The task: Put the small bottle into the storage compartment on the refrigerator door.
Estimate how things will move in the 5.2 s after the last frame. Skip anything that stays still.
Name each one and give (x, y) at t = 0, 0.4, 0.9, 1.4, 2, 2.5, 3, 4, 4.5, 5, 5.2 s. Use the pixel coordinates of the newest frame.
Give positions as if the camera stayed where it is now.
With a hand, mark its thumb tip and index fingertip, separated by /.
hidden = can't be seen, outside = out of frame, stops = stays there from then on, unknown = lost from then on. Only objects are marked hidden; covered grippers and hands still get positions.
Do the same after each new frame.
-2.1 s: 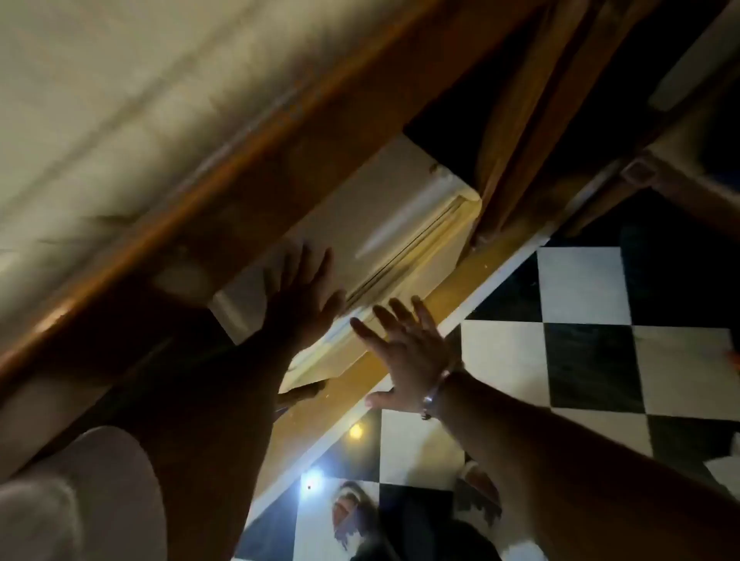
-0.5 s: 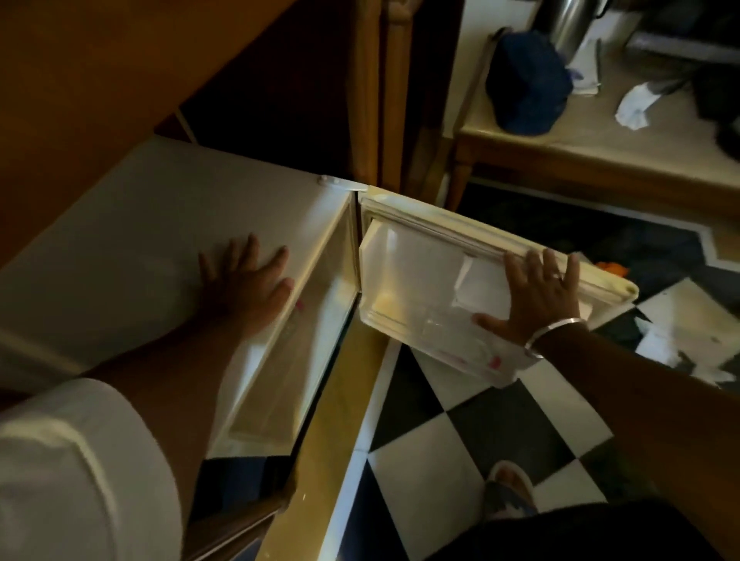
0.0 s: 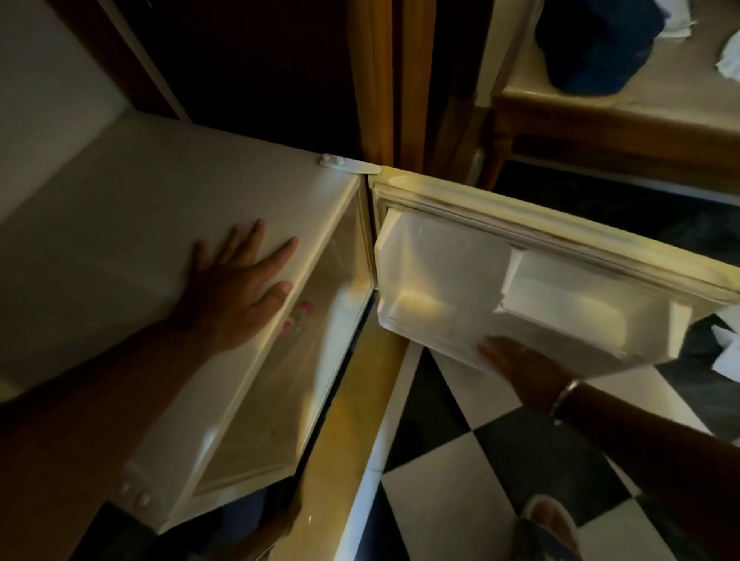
small clear bottle with pink cap: (482, 351) (445, 318) (409, 286) stops
small clear bottle with pink cap: (288, 329) (288, 329) (288, 329) (288, 329) (286, 341) (284, 350) (442, 306) (439, 293) stops

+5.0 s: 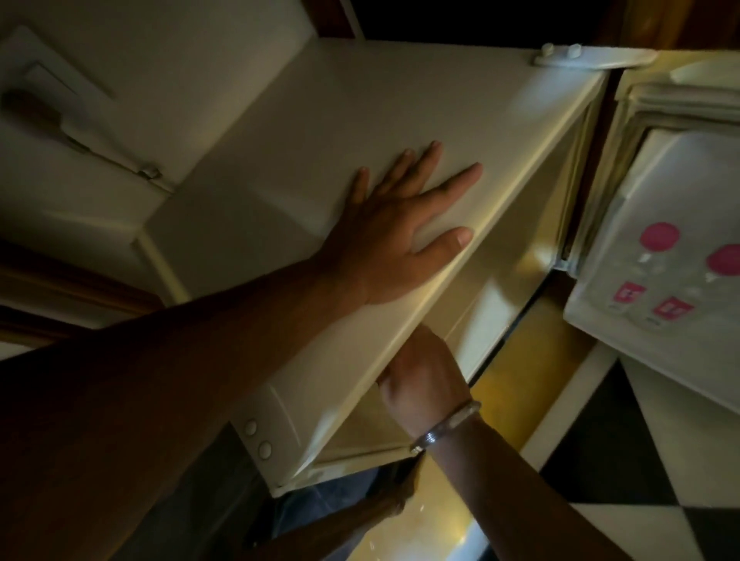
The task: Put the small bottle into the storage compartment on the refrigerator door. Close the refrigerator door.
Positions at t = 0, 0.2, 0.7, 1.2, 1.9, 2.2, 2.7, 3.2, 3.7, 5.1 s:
small clear bottle with pink cap: hidden (441, 370) hidden outside outside outside outside outside outside outside
right hand: (375, 354)/(377, 345) (454, 358)/(458, 340) outside outside (724, 338)/outside (719, 335)/outside (683, 358)/outside outside outside outside

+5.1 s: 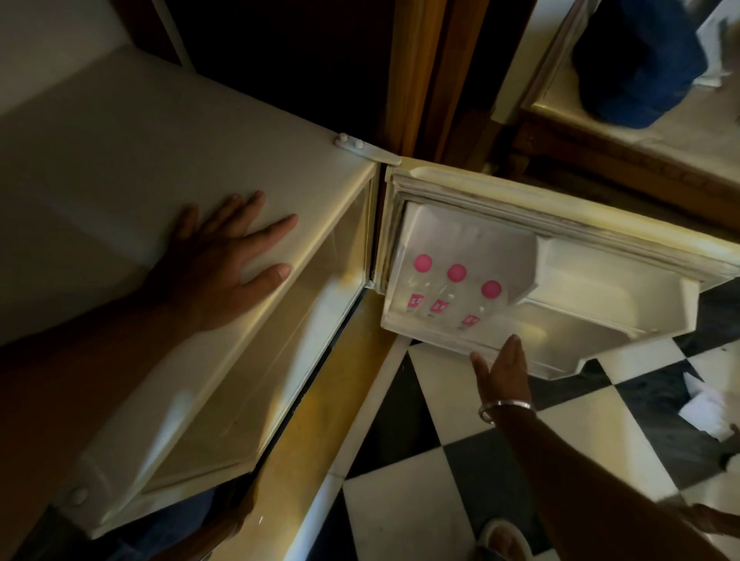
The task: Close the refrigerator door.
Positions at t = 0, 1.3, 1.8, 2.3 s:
white refrigerator door: (543, 272) (509, 273) (368, 322) (319, 239)
left hand: (283, 267)/(292, 216) (289, 279)/(279, 234) unknown
right hand: (471, 358)/(508, 337) (536, 353)/(534, 257) (406, 472)/(379, 333) (317, 435)/(279, 316)

